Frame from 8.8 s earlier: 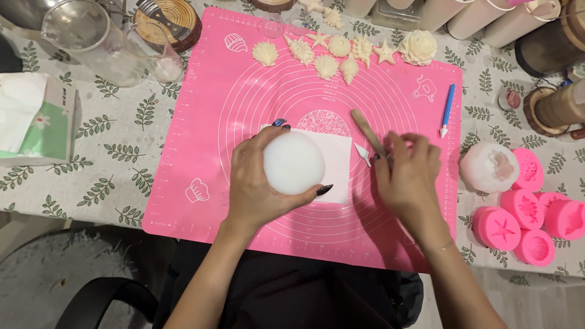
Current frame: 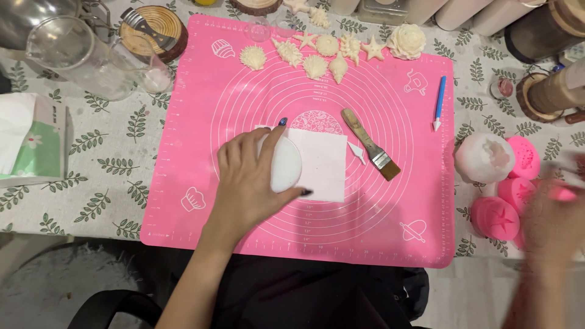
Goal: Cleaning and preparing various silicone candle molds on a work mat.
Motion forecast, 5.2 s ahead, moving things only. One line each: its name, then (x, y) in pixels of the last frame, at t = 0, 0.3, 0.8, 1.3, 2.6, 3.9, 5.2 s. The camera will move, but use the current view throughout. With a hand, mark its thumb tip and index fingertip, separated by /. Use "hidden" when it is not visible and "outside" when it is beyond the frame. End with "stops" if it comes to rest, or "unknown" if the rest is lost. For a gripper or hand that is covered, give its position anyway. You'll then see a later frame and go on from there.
white silicone rose mold: (282, 164) (270, 155) (207, 141) (289, 156) (306, 155) (308, 157) (305, 160)
left hand: (305, 194)/(279, 124) (285, 167)/(265, 120) (153, 127)/(201, 100) (251, 132)/(303, 130) (270, 132)/(293, 136) (278, 137)/(297, 126) (289, 137)/(289, 122)
right hand: (523, 165)/(539, 158) (384, 168)/(387, 151) (379, 166)/(388, 148) (382, 156)/(391, 149) (336, 153)/(320, 145) (340, 149)/(312, 135) (319, 147)/(316, 128)

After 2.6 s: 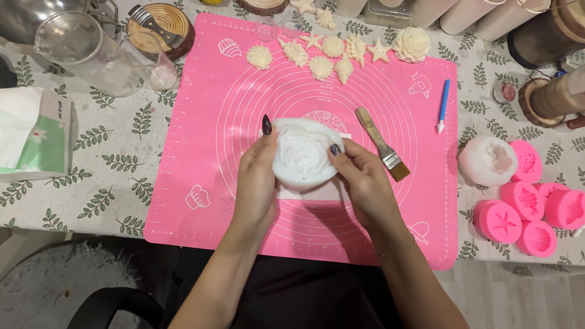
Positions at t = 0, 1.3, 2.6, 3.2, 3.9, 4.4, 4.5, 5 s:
white silicone rose mold: (304, 154) (306, 156) (304, 159) (313, 150) (275, 139) (306, 133) (306, 132) (297, 123)
small twisted white tissue scrap: hidden hidden hidden hidden (355, 143) (294, 158) (293, 161) (300, 162)
left hand: (269, 131)/(292, 135) (277, 137)/(296, 126) (288, 136)/(287, 122) (273, 130)/(293, 139) (232, 112)/(288, 112) (289, 96)/(323, 112) (290, 95)/(323, 111) (282, 87)/(312, 101)
right hand: (334, 152)/(319, 144) (338, 148)/(311, 134) (318, 146)/(315, 128) (339, 133)/(330, 113) (360, 151)/(367, 149) (322, 169)/(307, 147) (321, 172)/(305, 151) (323, 163)/(309, 153)

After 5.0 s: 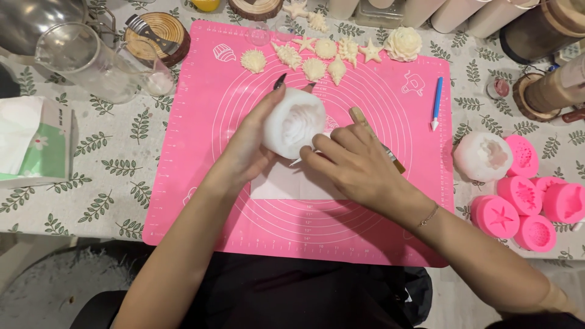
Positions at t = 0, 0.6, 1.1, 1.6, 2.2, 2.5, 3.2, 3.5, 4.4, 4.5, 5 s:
white silicone rose mold: (293, 123) (260, 115) (274, 141) (289, 147) (288, 145) (288, 149) (280, 162) (280, 166) (248, 158) (247, 158) (257, 160)
small twisted white tissue scrap: (296, 162) (322, 163) (332, 161) hidden hidden hidden (341, 158) stops
left hand: (277, 89)/(308, 102) (223, 89)/(269, 85) (249, 130)/(279, 111) (271, 137)/(284, 122) (273, 135)/(287, 130) (267, 130)/(286, 129) (253, 129)/(290, 131) (253, 132)/(296, 130) (210, 127)/(264, 133) (208, 128)/(263, 136) (219, 130)/(271, 135)
right hand: (320, 162)/(305, 152) (333, 171)/(335, 159) (343, 165)/(341, 154) (306, 154)/(309, 131) (326, 132)/(312, 134) (324, 135)/(302, 133) (307, 156)/(281, 153) (301, 155)/(278, 153) (364, 150)/(372, 134) (370, 161)/(386, 142) (374, 146)/(382, 136)

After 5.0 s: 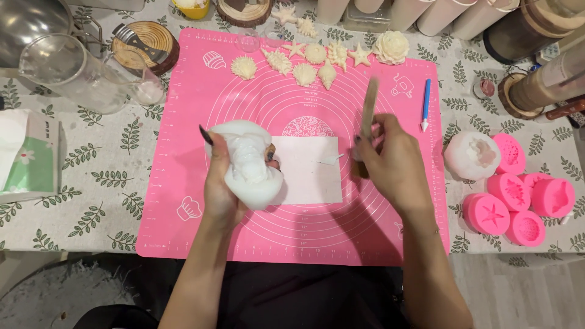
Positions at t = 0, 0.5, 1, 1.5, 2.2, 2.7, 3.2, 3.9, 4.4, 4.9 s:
white silicone rose mold: (247, 164) (260, 168) (262, 161) (267, 166) (263, 165) (261, 165) (265, 161) (272, 163) (264, 163) (265, 164)
flat brush with wooden handle: (366, 128) (338, 161) (341, 162) (333, 168) (320, 172) (330, 172) (329, 181) (330, 176) (350, 162) (339, 159)
left hand: (207, 135)/(261, 138) (233, 131)/(271, 137) (231, 126)/(270, 135) (249, 131)/(279, 146) (247, 123)/(273, 152) (242, 123)/(272, 148) (251, 120)/(274, 149) (263, 119)/(280, 148) (235, 123)/(271, 140) (231, 124)/(272, 141)
right hand: (364, 145)/(371, 135) (311, 163)/(299, 158) (315, 172)/(294, 163) (320, 178)/(297, 169) (308, 176)/(292, 162) (313, 174)/(299, 161) (315, 185)/(299, 179) (311, 175)/(301, 171) (324, 169)/(311, 159) (317, 163)/(302, 155)

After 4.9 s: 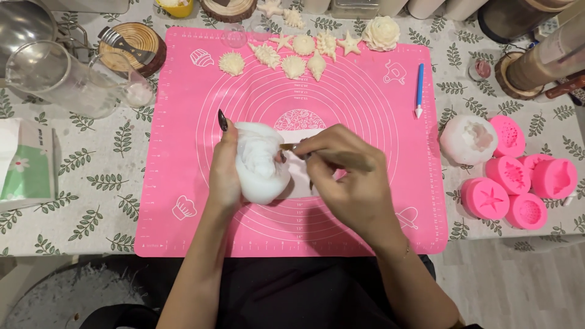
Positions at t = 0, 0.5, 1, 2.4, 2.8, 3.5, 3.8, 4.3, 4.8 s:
white silicone rose mold: (261, 163) (265, 164) (247, 155) (315, 139) (327, 136) (323, 140) (316, 144) (298, 151) (293, 142)
flat brush with wooden handle: (327, 156) (310, 162) (371, 136) (365, 120) stops
left hand: (224, 125)/(267, 140) (230, 124)/(269, 141) (208, 119)/(259, 131) (233, 138)/(235, 129) (250, 152)/(252, 151) (233, 150)/(245, 143) (247, 150)/(250, 135) (271, 146)/(274, 123) (270, 144)/(272, 130)
right hand: (310, 161)/(294, 153) (304, 163)/(290, 155) (357, 144)/(352, 138) (330, 156)/(331, 132) (341, 151)/(343, 128) (345, 145)/(345, 126) (340, 147)/(336, 130) (325, 152)/(320, 133) (312, 157)/(325, 133)

